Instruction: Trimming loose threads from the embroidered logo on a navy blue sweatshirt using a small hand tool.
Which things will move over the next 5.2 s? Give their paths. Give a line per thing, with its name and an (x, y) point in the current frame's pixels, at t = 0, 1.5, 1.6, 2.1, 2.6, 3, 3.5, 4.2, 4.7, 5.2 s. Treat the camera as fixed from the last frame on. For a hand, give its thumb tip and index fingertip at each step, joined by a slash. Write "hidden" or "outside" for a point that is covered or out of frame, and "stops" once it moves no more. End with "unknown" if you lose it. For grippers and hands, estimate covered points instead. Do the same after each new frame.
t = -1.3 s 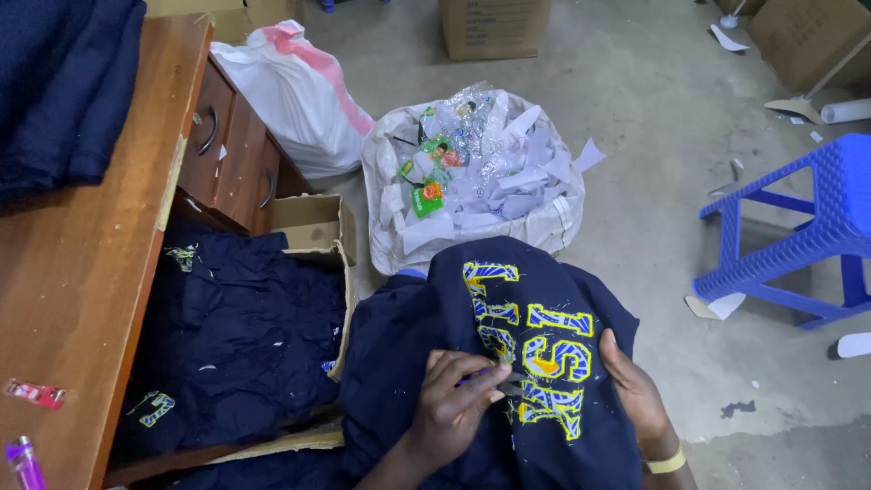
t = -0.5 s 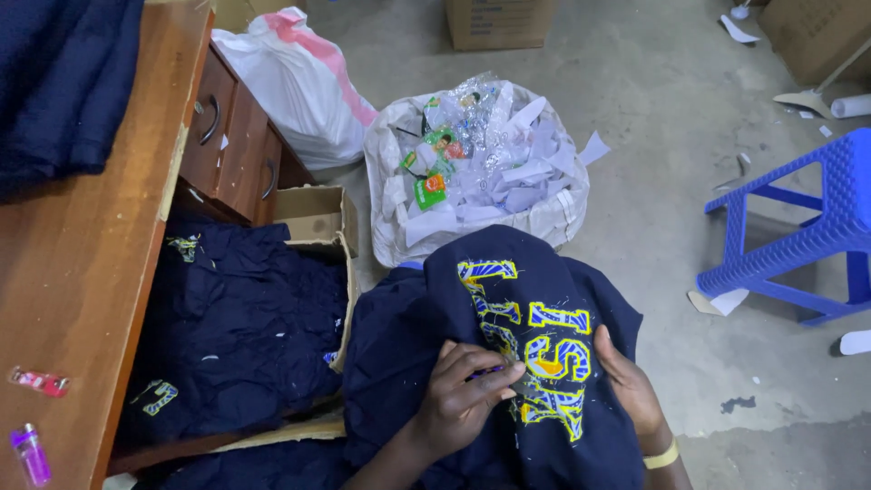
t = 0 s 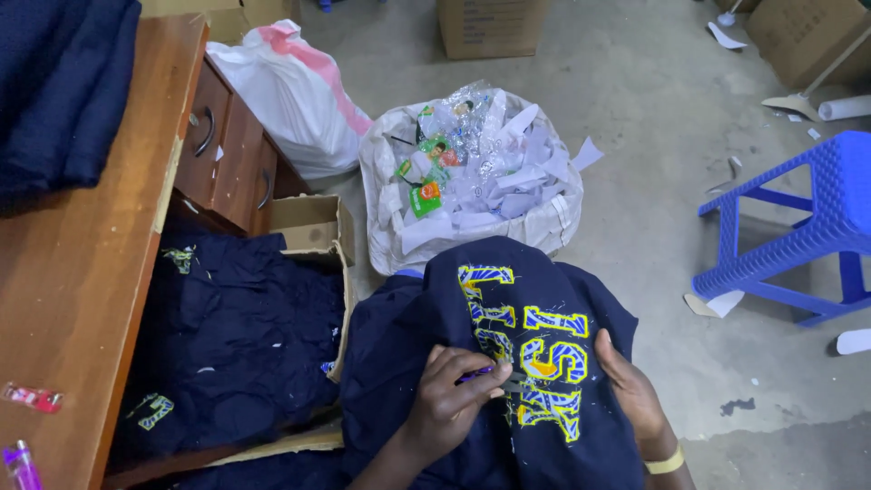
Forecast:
small purple thread snips: (493, 376) (499, 374) (495, 375) (496, 380) (518, 399) (526, 392) (510, 373) (510, 380) (504, 383) (504, 373)
left hand: (500, 384)/(508, 366) (509, 383)/(513, 366) (508, 384)/(512, 365) (500, 384)/(503, 356) (528, 409)/(533, 388) (532, 408)/(545, 385) (518, 384)/(527, 365) (524, 389)/(528, 370) (516, 388)/(523, 372) (515, 383)/(519, 362)
right hand: (598, 329)/(557, 334) (576, 353)/(558, 331) (585, 344)/(560, 332) (564, 381)/(561, 327) (592, 347)/(573, 328) (550, 384)/(532, 365) (595, 401)/(584, 383) (591, 406)/(584, 380) (599, 398)/(589, 376) (593, 372)/(568, 359)

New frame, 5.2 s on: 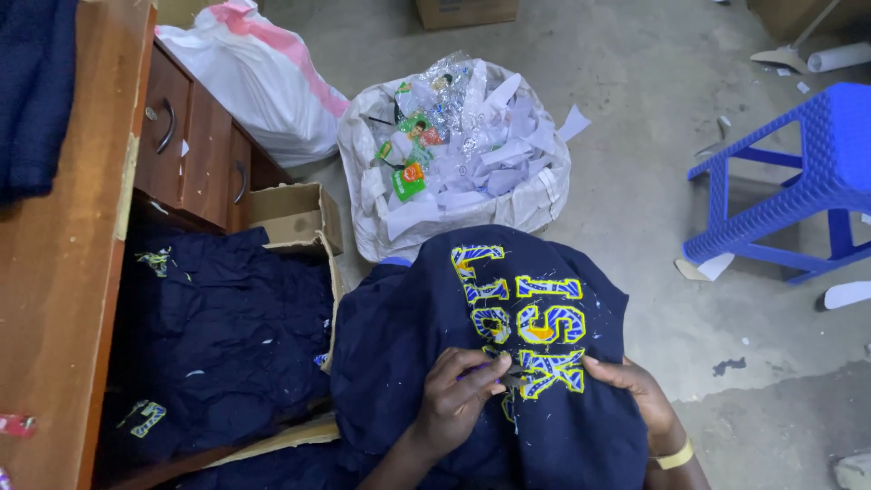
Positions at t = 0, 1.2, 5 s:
small purple thread snips: (491, 370) (494, 370) (487, 392)
left hand: (503, 379)/(505, 359) (507, 375)/(511, 364) (497, 402)/(485, 380)
right hand: (584, 361)/(558, 346) (586, 355)/(549, 346) (584, 451)/(544, 437)

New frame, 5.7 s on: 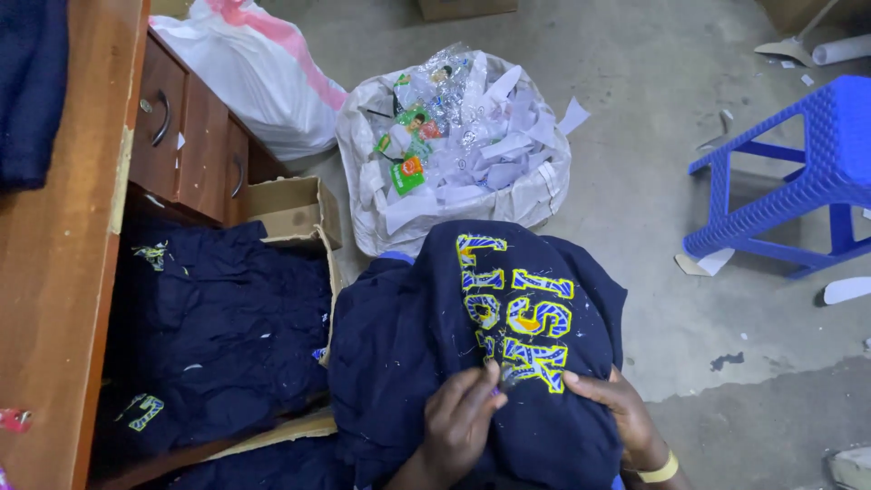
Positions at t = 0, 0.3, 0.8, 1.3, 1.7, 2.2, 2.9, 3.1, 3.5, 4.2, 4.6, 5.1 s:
small purple thread snips: (498, 385) (499, 390) (494, 380) (496, 375) (498, 381) (501, 365) (522, 384) (525, 382) (526, 378) (546, 418) (537, 399) (524, 396)
left hand: (501, 393)/(492, 368) (505, 397)/(498, 369) (502, 388)/(505, 365) (504, 385)/(508, 365) (507, 390)/(506, 362) (511, 373)/(516, 350) (533, 389)/(540, 370) (532, 387)/(542, 369) (526, 383)/(544, 371) (554, 424)/(543, 392) (544, 405)/(530, 384) (528, 405)/(528, 385)
right hand: (563, 374)/(553, 344) (562, 377)/(542, 350) (565, 378)/(541, 352) (568, 381)/(544, 343) (575, 369)/(555, 332) (580, 368)/(567, 338) (570, 374)/(554, 347) (570, 375)/(553, 346) (569, 373)/(553, 349) (566, 357)/(561, 348) (561, 356)/(564, 345) (578, 350)/(560, 328)

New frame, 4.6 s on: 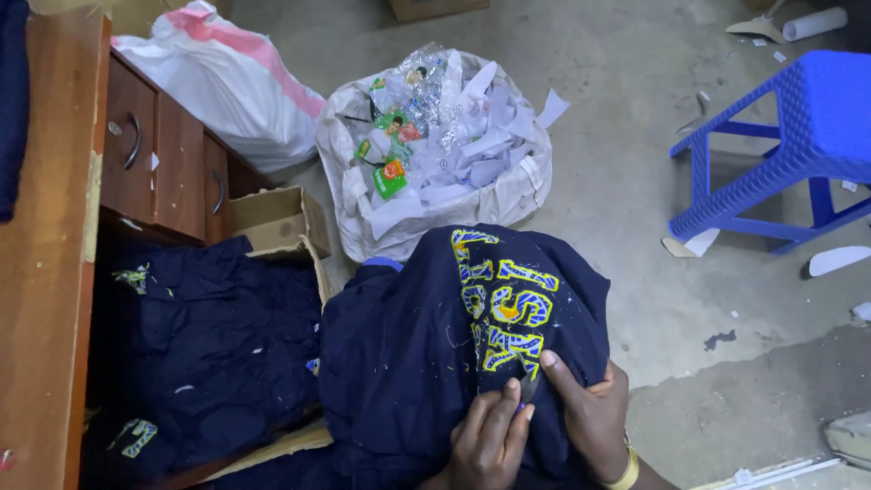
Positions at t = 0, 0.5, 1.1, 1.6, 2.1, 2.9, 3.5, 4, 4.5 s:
small purple thread snips: (523, 400) (510, 398) (499, 385) (490, 389) (496, 382) (500, 371) (497, 366) (496, 372) (502, 368)
left hand: (530, 405)/(515, 385) (514, 406)/(513, 387) (500, 390)/(512, 376) (506, 395)/(505, 374) (505, 387)/(506, 364) (521, 379)/(522, 355) (507, 372)/(509, 351) (508, 376)/(511, 359) (515, 374)/(524, 361)
right hand: (545, 355)/(548, 343) (562, 347)/(544, 326) (575, 379)/(559, 358) (581, 371)/(570, 343) (561, 380)/(552, 328) (552, 392)/(542, 351) (551, 396)/(539, 352) (565, 376)/(549, 347) (565, 373)/(546, 351)

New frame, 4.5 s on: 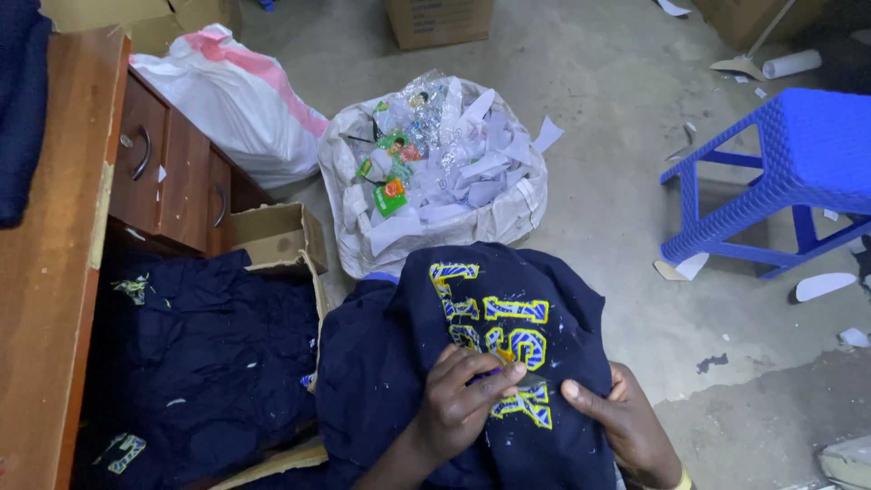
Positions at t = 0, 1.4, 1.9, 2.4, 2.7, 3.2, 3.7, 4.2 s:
small purple thread snips: (501, 376) (488, 386) (489, 380) (478, 377) (487, 390) (483, 375) stops
left hand: (513, 382)/(522, 368) (498, 391)/(499, 373) (498, 385)/(500, 366) (486, 383)/(469, 357) (500, 388)/(493, 373) (486, 380)/(495, 366) (504, 382)/(505, 359) (496, 369)/(502, 355)
right hand: (561, 383)/(542, 362) (581, 375)/(562, 353) (593, 394)/(566, 349) (591, 408)/(553, 361) (591, 406)/(551, 356) (590, 402)/(555, 359) (577, 425)/(542, 359) (577, 412)/(538, 347)

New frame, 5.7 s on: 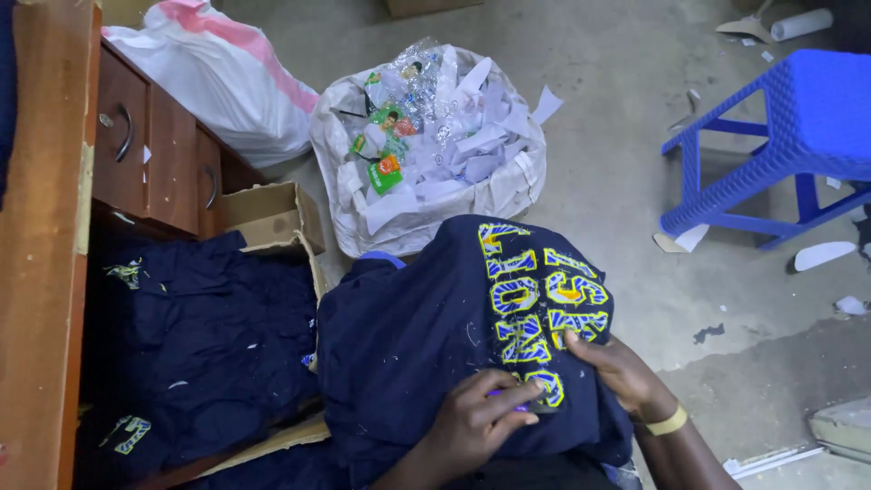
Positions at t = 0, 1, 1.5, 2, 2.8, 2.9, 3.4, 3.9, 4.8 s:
navy sweatshirt with embroidered lettering: (479, 344) (475, 343) (473, 343) (475, 343) (472, 342) (473, 337) (470, 332) (462, 334) (472, 336)
small purple thread snips: (519, 402) (500, 382) (510, 371) (514, 376) (513, 376) (509, 368) (485, 392) (474, 376) (473, 384)
left hand: (533, 416)/(539, 388) (509, 390)/(515, 371) (514, 377)/(530, 377) (519, 382)/(532, 379) (514, 385)/(530, 375) (511, 383)/(517, 354) (498, 393)/(477, 367) (484, 377)/(469, 360) (482, 382)/(464, 361)
right hand: (564, 336)/(539, 321) (546, 349)/(530, 317) (544, 348)/(523, 316) (543, 349)/(523, 320) (545, 343)/(519, 323) (551, 338)/(526, 316) (528, 318)/(528, 300) (508, 336)/(521, 301) (545, 361)/(540, 339)

